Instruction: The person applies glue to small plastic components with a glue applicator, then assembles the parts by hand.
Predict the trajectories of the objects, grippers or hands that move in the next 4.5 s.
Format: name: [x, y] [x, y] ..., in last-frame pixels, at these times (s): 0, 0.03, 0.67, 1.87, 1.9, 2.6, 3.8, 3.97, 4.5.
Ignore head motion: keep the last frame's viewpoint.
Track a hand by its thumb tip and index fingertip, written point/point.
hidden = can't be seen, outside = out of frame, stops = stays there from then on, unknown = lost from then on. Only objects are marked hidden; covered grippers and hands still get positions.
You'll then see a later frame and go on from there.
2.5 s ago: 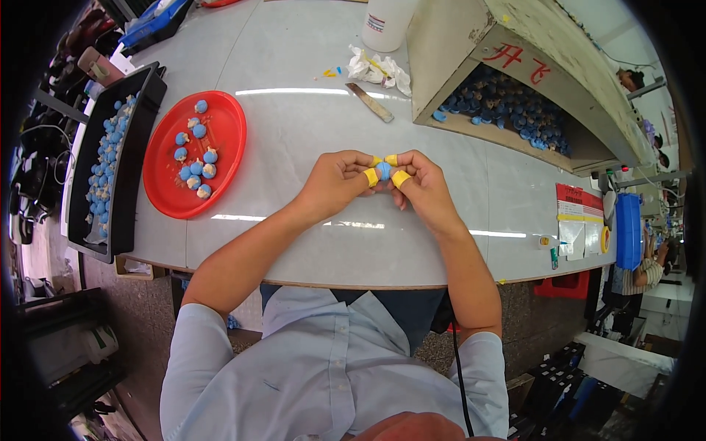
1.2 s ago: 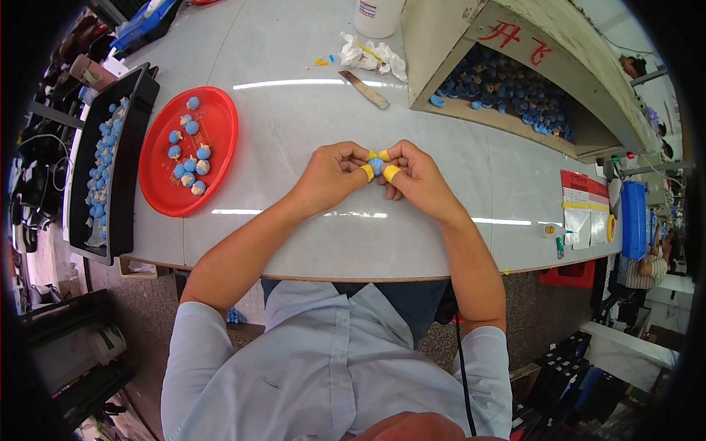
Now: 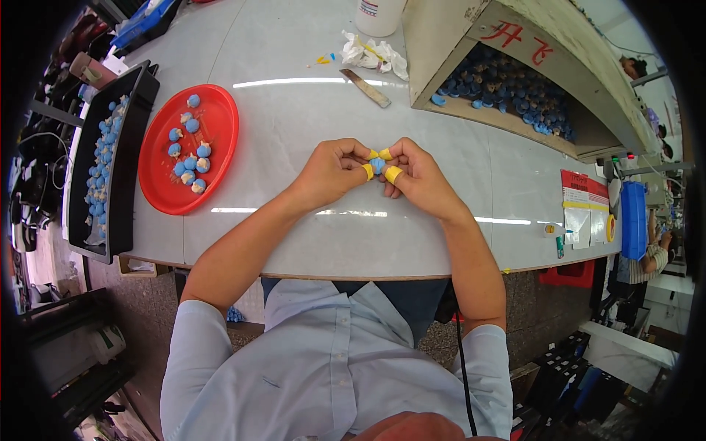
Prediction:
blue-haired doll head: [377, 165] [377, 165] [378, 170] [378, 156] [377, 157] [194, 126] [198, 143] stops
blue-haired doll head: hidden hidden hidden hidden hidden hidden [386, 177] [376, 181] [390, 192]
small glue bottle with blue nozzle: [550, 228] [550, 228] [550, 228] [550, 228] [550, 228] [550, 228] [550, 228] [550, 228] [501, 199]
left hand: [369, 170]/[372, 161] [369, 169]/[372, 161] [372, 170]/[372, 166] [377, 158]/[372, 150] [378, 158]/[372, 150] [212, 132]/[201, 119] [391, 176]/[393, 172] [380, 176]/[384, 170] [391, 192]/[395, 183]
right hand: [388, 168]/[385, 161] [388, 168]/[385, 160] [388, 170]/[387, 166] [386, 159]/[385, 151] [385, 161]/[382, 151] [480, 87]/[482, 79] [477, 210]/[503, 198] [539, 235]/[560, 245] [489, 202]/[500, 193]

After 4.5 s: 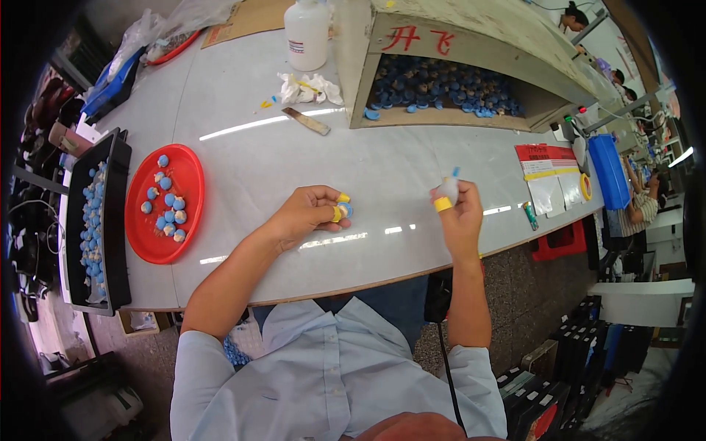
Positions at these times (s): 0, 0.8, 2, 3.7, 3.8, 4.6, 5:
blue-haired doll head: [344, 211] [346, 223] [344, 219] [337, 199] [338, 199] [335, 193] [332, 186]
small glue bottle with blue nozzle: [448, 190] [382, 232] [375, 240] [507, 202] stops
blue plastic hair piece: [372, 114] [372, 114] [372, 114] [372, 114] [372, 114] [371, 136] [357, 155]
left hand: [344, 210]/[347, 202] [347, 224]/[350, 216] [340, 217]/[346, 210] [334, 202]/[337, 191] [334, 200]/[337, 190] [334, 193]/[335, 186] [331, 187]/[329, 179]
right hand: [439, 196]/[448, 185] [374, 235]/[382, 220] [364, 239]/[375, 227] [407, 141]/[408, 131] [392, 130]/[392, 121] [381, 141]/[381, 133] [363, 160]/[367, 149]

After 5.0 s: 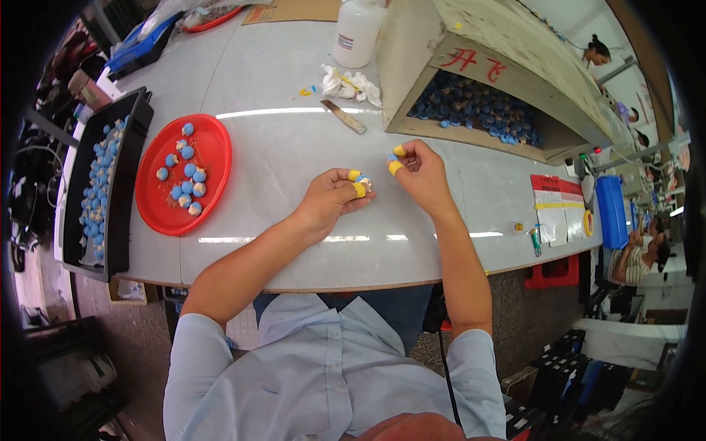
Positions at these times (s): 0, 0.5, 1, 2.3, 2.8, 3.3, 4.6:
blue-haired doll head: [363, 184] [374, 182] [378, 187] [378, 189] [379, 187] [369, 191] [359, 175]
blue plastic hair piece: [394, 159] [378, 179] [380, 184] [379, 187] hidden hidden hidden
left hand: [362, 185]/[361, 177] [365, 183]/[368, 177] [373, 184]/[376, 178] [371, 187]/[375, 184] [371, 180]/[375, 183] [365, 179]/[368, 185] [359, 171]/[359, 172]
right hand: [395, 165]/[401, 154] [382, 183]/[386, 171] [387, 190]/[388, 176] [387, 193]/[388, 182] [381, 185]/[383, 182] [374, 180]/[376, 192] [380, 176]/[379, 176]

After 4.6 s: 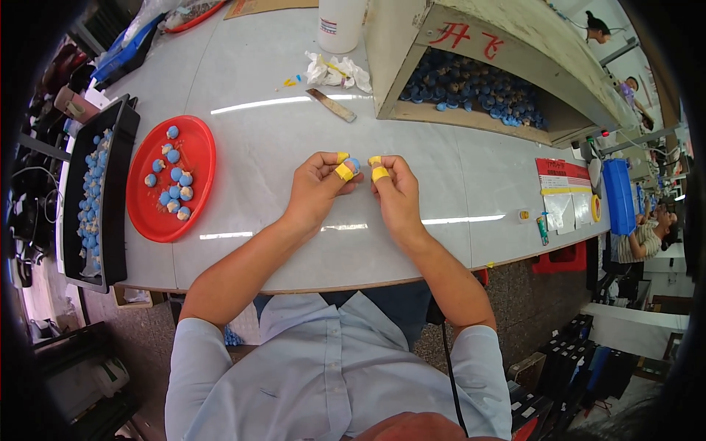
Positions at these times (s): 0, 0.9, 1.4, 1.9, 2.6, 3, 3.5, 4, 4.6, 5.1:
blue-haired doll head: [352, 166] [362, 179] [360, 177] [358, 179] [345, 175] [346, 172] [338, 171] [335, 176] [339, 170] [349, 172]
left hand: [351, 163]/[352, 163] [357, 181]/[357, 178] [356, 181]/[353, 175] [353, 181]/[353, 175] [341, 176]/[340, 173] [342, 172]/[341, 170] [332, 172]/[332, 167] [329, 177]/[327, 172] [332, 170]/[333, 168] [345, 172]/[345, 169]
right hand: [374, 166]/[374, 167] [370, 180]/[368, 175] [369, 178]/[365, 171] [368, 181]/[364, 174] [360, 180]/[356, 173] [360, 178]/[355, 169] [352, 178]/[350, 167] [348, 180]/[349, 171] [351, 173]/[351, 167] [360, 172]/[356, 168]

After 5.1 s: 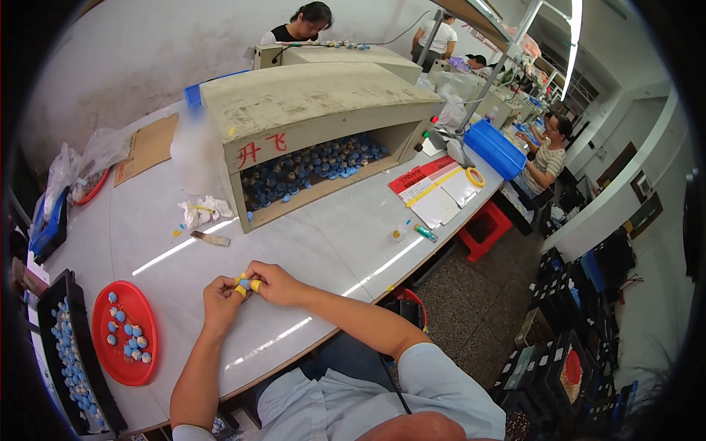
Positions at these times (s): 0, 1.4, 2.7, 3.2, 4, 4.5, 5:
blue-haired doll head: [245, 284] [250, 287] [242, 284] [162, 297] hidden hidden hidden
blue-haired doll head: hidden hidden hidden hidden hidden [253, 218] [252, 282]
left hand: [242, 286]/[241, 284] [248, 293]/[244, 289] [242, 285]/[239, 282] [169, 298]/[153, 289] [237, 302]/[221, 282] [219, 285]/[225, 282] [248, 276]/[249, 269]
right hand: [252, 281]/[248, 279] [257, 287]/[251, 283] [248, 282]/[244, 278] [261, 275]/[250, 266] [275, 188]/[278, 176] [257, 228]/[260, 210] [302, 277]/[309, 255]

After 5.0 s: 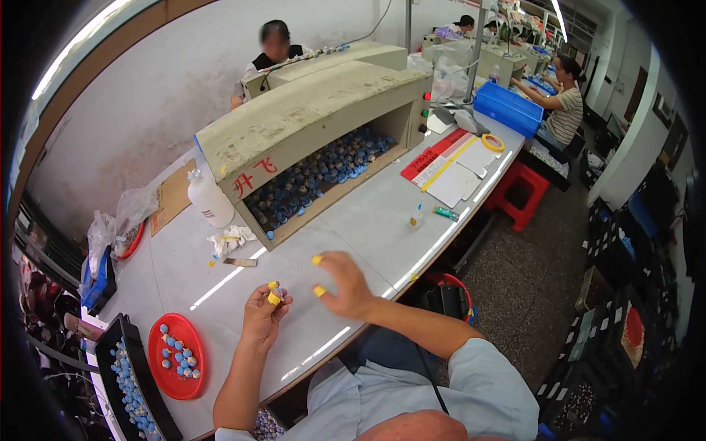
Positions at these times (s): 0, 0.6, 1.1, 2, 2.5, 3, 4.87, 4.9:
small glue bottle with blue nozzle: [416, 218] [393, 223] [326, 280] [324, 308] [324, 314] [322, 316] [442, 216] [440, 216]
blue-haired doll head: [281, 294] [290, 299] [298, 305] [307, 317] [303, 314] [301, 313] [289, 310] [288, 309]
left hand: [275, 289]/[278, 283] [293, 297]/[295, 292] [297, 306]/[298, 294] [306, 321]/[309, 310] [303, 316]/[304, 308] [300, 315]/[301, 307] [289, 312]/[287, 303] [290, 312]/[288, 303]
right hand: [322, 282]/[322, 260] [384, 223]/[396, 214] [325, 286]/[326, 271] [324, 312]/[322, 299] [324, 316]/[322, 305] [320, 318]/[318, 306] [435, 221]/[448, 211] [435, 221]/[450, 211]

